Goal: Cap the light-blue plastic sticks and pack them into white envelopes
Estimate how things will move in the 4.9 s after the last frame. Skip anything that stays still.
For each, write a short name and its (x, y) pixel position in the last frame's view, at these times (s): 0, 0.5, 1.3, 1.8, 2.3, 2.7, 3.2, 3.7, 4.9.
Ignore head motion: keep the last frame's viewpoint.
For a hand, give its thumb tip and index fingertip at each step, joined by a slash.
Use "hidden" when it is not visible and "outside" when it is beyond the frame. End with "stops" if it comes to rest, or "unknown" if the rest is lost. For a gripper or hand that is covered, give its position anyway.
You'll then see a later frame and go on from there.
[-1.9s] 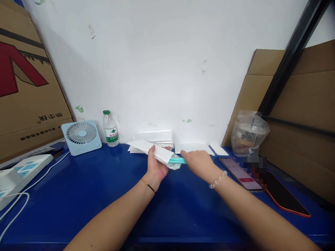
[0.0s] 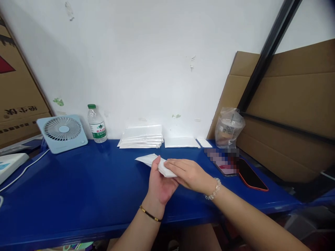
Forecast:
white padded envelope: (156, 164) (182, 133) (182, 139) stops
white padded envelope: (142, 131) (142, 131) (139, 127) (142, 148) (148, 147) (140, 145) (125, 134) (119, 126) (102, 166)
bunch of light-blue plastic sticks: hidden hidden hidden hidden (175, 161) (167, 163) (160, 164) (158, 168) (172, 169)
left hand: (162, 156)/(169, 159) (153, 151)/(157, 152) (147, 148)/(156, 151) (138, 140)/(141, 139) (151, 139)/(150, 137) (141, 137)/(141, 136) (134, 128)/(129, 124) (129, 121)/(125, 116) (169, 177)/(169, 161)
right hand: (174, 177)/(164, 168) (195, 131)/(196, 132) (156, 123)/(158, 123) (166, 167)/(160, 164) (164, 174)/(166, 152) (165, 167)/(164, 161) (166, 168)/(164, 160) (164, 176)/(161, 161) (179, 165)/(178, 165)

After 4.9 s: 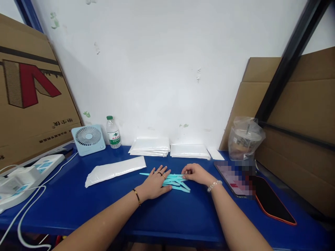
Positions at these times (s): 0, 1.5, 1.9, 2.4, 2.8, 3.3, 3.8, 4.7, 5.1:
bunch of light-blue plastic sticks: (174, 181) (165, 177) stops
left hand: (171, 189)/(172, 172) (164, 170)/(163, 166) (167, 173)/(165, 173) (167, 171)/(167, 169) (164, 169)/(163, 167) (167, 172)/(165, 172) (170, 174)/(169, 171) (166, 170)/(166, 169) (167, 171)/(166, 174)
right hand: (183, 177)/(182, 176) (182, 172)/(183, 172) (179, 175)/(181, 175) (180, 171)/(182, 171) (185, 167)/(185, 167) (174, 171)/(173, 172) (182, 180)/(183, 178) (186, 180)/(188, 177) (184, 174)/(186, 174)

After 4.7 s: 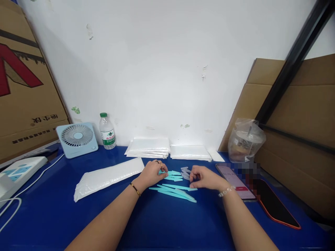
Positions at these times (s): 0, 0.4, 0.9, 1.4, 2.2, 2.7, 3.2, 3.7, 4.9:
left hand: (168, 175)/(168, 173) (170, 175)/(168, 178) (172, 191)/(170, 188) (167, 175)/(164, 171) (170, 176)/(166, 174) (175, 190)/(171, 188) (162, 162)/(164, 166) (165, 166)/(167, 167) (168, 175)/(168, 173)
right hand: (190, 185)/(192, 182) (188, 179)/(189, 178) (186, 180)/(188, 183) (189, 173)/(189, 174) (188, 173)/(189, 173) (187, 192)/(189, 190) (193, 160)/(192, 160) (188, 161)/(187, 167) (191, 179)/(190, 178)

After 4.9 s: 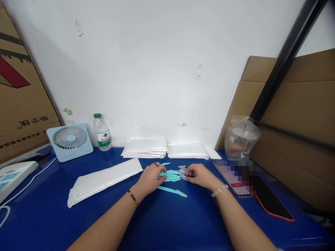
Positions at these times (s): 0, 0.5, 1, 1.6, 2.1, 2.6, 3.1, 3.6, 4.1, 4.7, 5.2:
left hand: (166, 176)/(166, 173) (157, 166)/(157, 168) (162, 168)/(161, 170) (166, 181)/(165, 180) (166, 177)/(163, 180) (169, 179)/(167, 182) (165, 174)/(162, 178) (168, 176)/(165, 181) (162, 171)/(162, 171) (166, 180)/(166, 181) (166, 177)/(165, 178)
right hand: (189, 178)/(188, 177) (186, 167)/(185, 169) (183, 169)/(181, 171) (185, 178)/(186, 178) (187, 178)/(186, 181) (183, 177)/(183, 179) (187, 173)/(187, 176) (181, 178)/(182, 181) (191, 174)/(188, 174) (192, 176)/(191, 176) (187, 175)/(186, 176)

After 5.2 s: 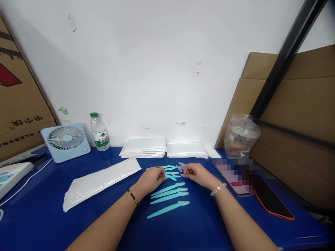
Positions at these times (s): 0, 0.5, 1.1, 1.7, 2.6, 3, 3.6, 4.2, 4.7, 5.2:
left hand: (165, 177)/(164, 178) (165, 178)/(164, 179) (163, 176)/(162, 176) (164, 177)/(163, 177) (168, 180)/(166, 179) (164, 173)/(164, 173) (164, 173)/(164, 174) (165, 172)/(166, 171) (169, 176)/(170, 171) (168, 174)/(166, 166)
right hand: (187, 175)/(186, 176) (184, 177)/(183, 177) (183, 169)/(181, 171) (179, 175)/(178, 177) (179, 175)/(177, 176) (187, 168)/(185, 168) (182, 173)/(181, 174) (188, 165)/(185, 165) (182, 169)/(180, 170) (185, 163)/(181, 160)

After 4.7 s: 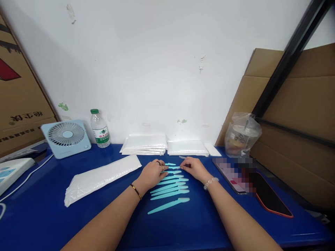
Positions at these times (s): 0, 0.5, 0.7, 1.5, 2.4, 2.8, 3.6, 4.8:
white padded envelope: (102, 178) (102, 178) (102, 178) (102, 178) (102, 178) (102, 178) (102, 178) (137, 168)
bunch of light-blue plastic sticks: (170, 184) (170, 184) (170, 184) (173, 187) (173, 204) (176, 202) hidden (249, 223)
left hand: (169, 173)/(170, 169) (167, 171)/(166, 164) (170, 173)/(168, 165) (171, 204)/(169, 170) (171, 208)/(171, 201) (175, 205)/(175, 196) unknown
right hand: (182, 167)/(180, 168) (185, 161)/(181, 158) (184, 162)/(179, 162) (180, 194)/(174, 167) (181, 209)/(176, 203) (184, 205)/(178, 195) (183, 193)/(166, 167) (226, 199)/(216, 211)

